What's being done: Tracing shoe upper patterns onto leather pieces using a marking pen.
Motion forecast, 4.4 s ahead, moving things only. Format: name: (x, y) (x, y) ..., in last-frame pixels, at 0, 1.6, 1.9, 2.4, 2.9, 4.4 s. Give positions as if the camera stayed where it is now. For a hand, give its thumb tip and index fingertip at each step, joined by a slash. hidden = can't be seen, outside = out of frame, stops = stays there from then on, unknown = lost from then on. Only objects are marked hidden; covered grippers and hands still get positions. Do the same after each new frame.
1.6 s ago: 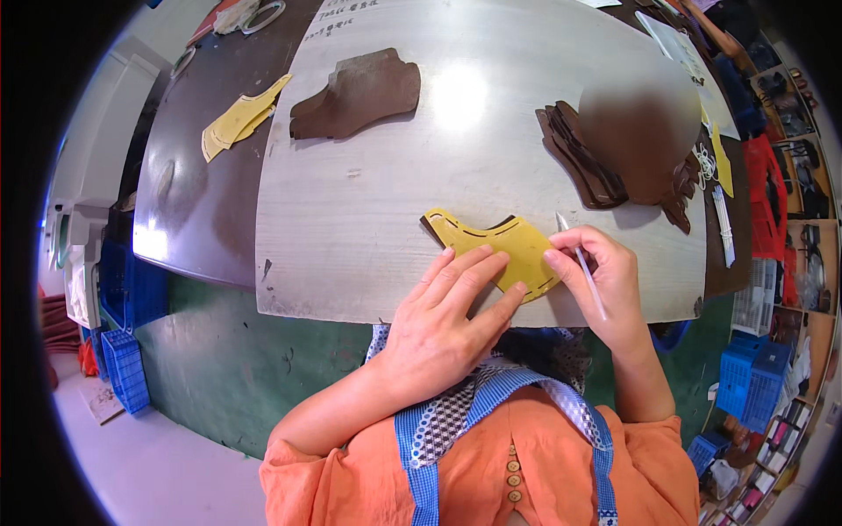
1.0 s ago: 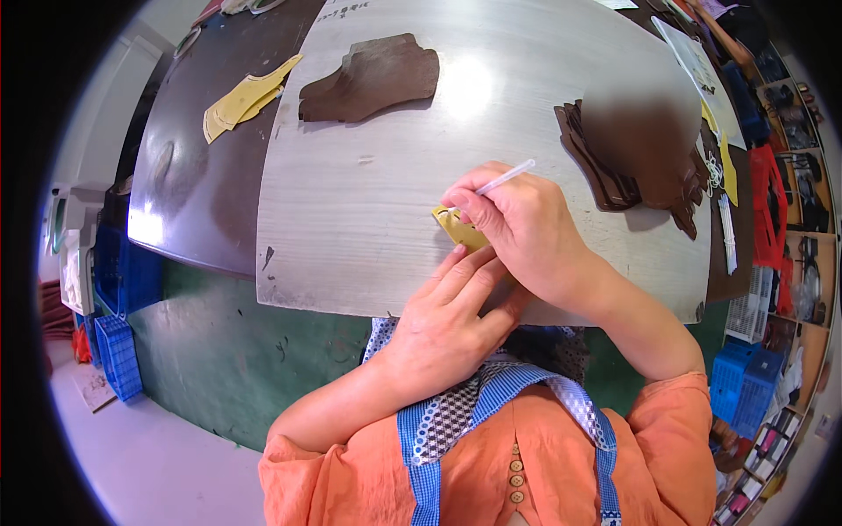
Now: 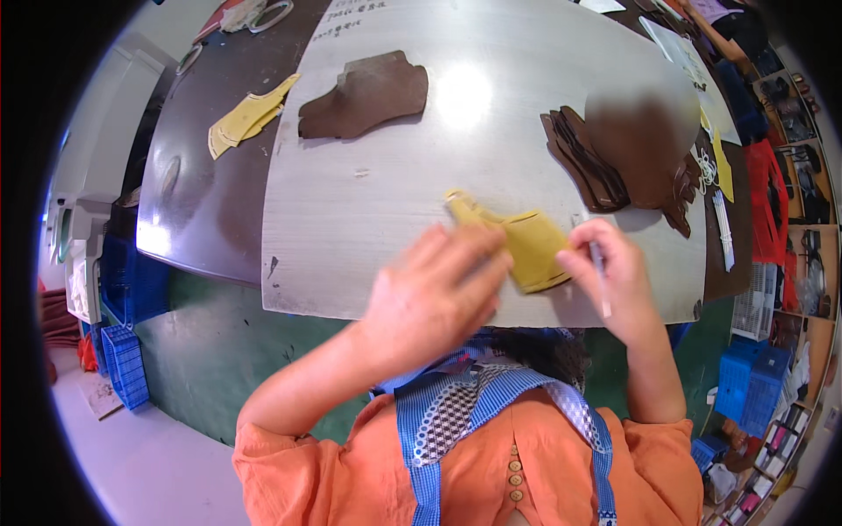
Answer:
yellow slotted pattern template: (518, 243) (507, 247) (507, 244) (595, 172) (524, 248) (507, 241)
white marking pen: (596, 266) (572, 205) (593, 264) (664, 218) (607, 258) (609, 226)
brown leather piece: hidden (365, 98) (365, 98) (365, 98) (501, 220) hidden
left hand: (485, 295)/(504, 256) (497, 318)/(516, 285) (494, 318)/(514, 281) (417, 204)/(409, 145) (497, 317)/(524, 287) (495, 317)/(518, 281)
right hand: (564, 254)/(571, 244) (536, 209)/(537, 212) (552, 272)/(554, 269) (633, 195)/(637, 196) (573, 244)/(574, 237) (550, 241)/(554, 244)

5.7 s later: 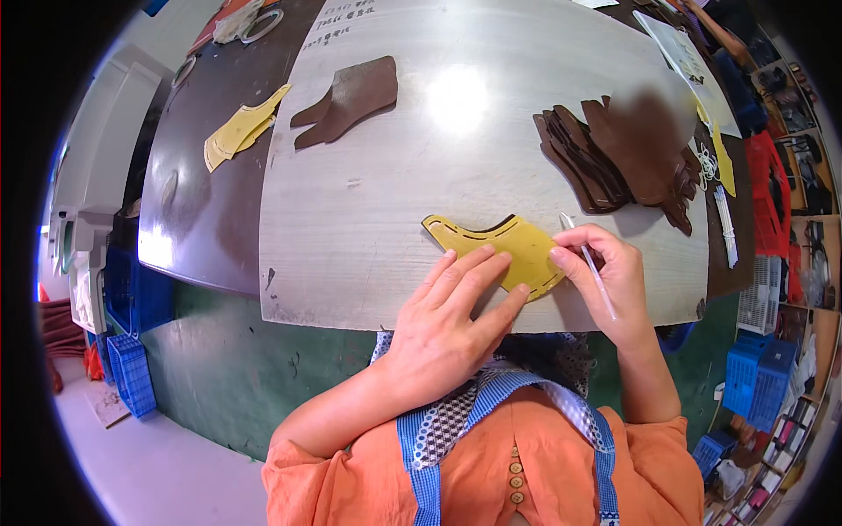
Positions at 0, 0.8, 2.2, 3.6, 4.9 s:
yellow slotted pattern template: (510, 250) (467, 246) (598, 164) (456, 243) (496, 254)
white marking pen: (589, 266) (516, 202) (670, 219) (480, 200) (559, 259)
brown leather piece: (501, 225) hidden (571, 180) (630, 143) hidden
brown leather piece: hidden hidden hidden (347, 93) (469, 233)
left hand: (502, 323)/(528, 291) (499, 327)/(515, 299) (405, 198)/(397, 140) (494, 324)/(505, 301) (486, 322)/(504, 284)
right hand: (555, 253)/(560, 243) (484, 217)/(492, 217) (641, 185)/(645, 186) (449, 207)/(450, 207) (533, 260)/(543, 242)

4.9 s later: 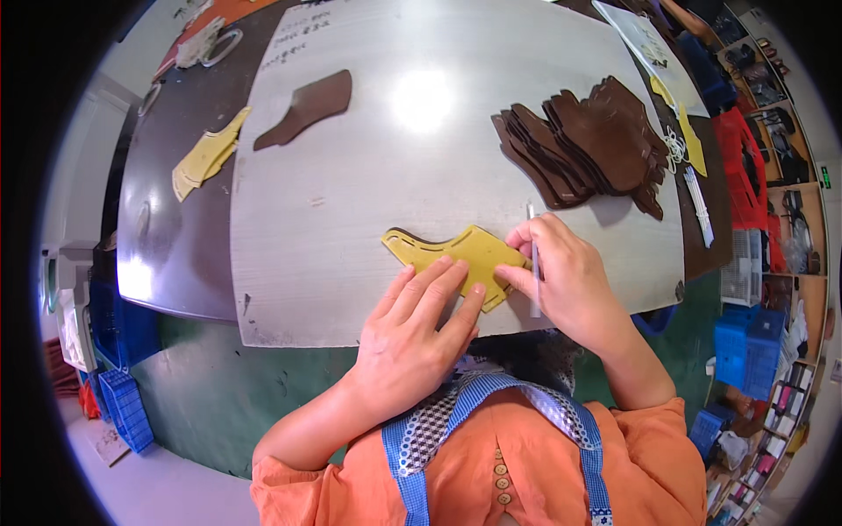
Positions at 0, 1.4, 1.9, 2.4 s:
yellow slotted pattern template: (471, 259) (440, 247) (441, 249) (484, 258)
white marking pen: (534, 259) (471, 198) (479, 219) (561, 279)
brown leather piece: (441, 242) (613, 138) stops
left hand: (466, 327)/(480, 288) (472, 328)/(486, 299) (470, 331)/(482, 306) (471, 331)/(489, 290)
right hand: (508, 262)/(517, 243) (434, 202)/(440, 208) (456, 222)/(460, 227) (523, 289)/(531, 287)

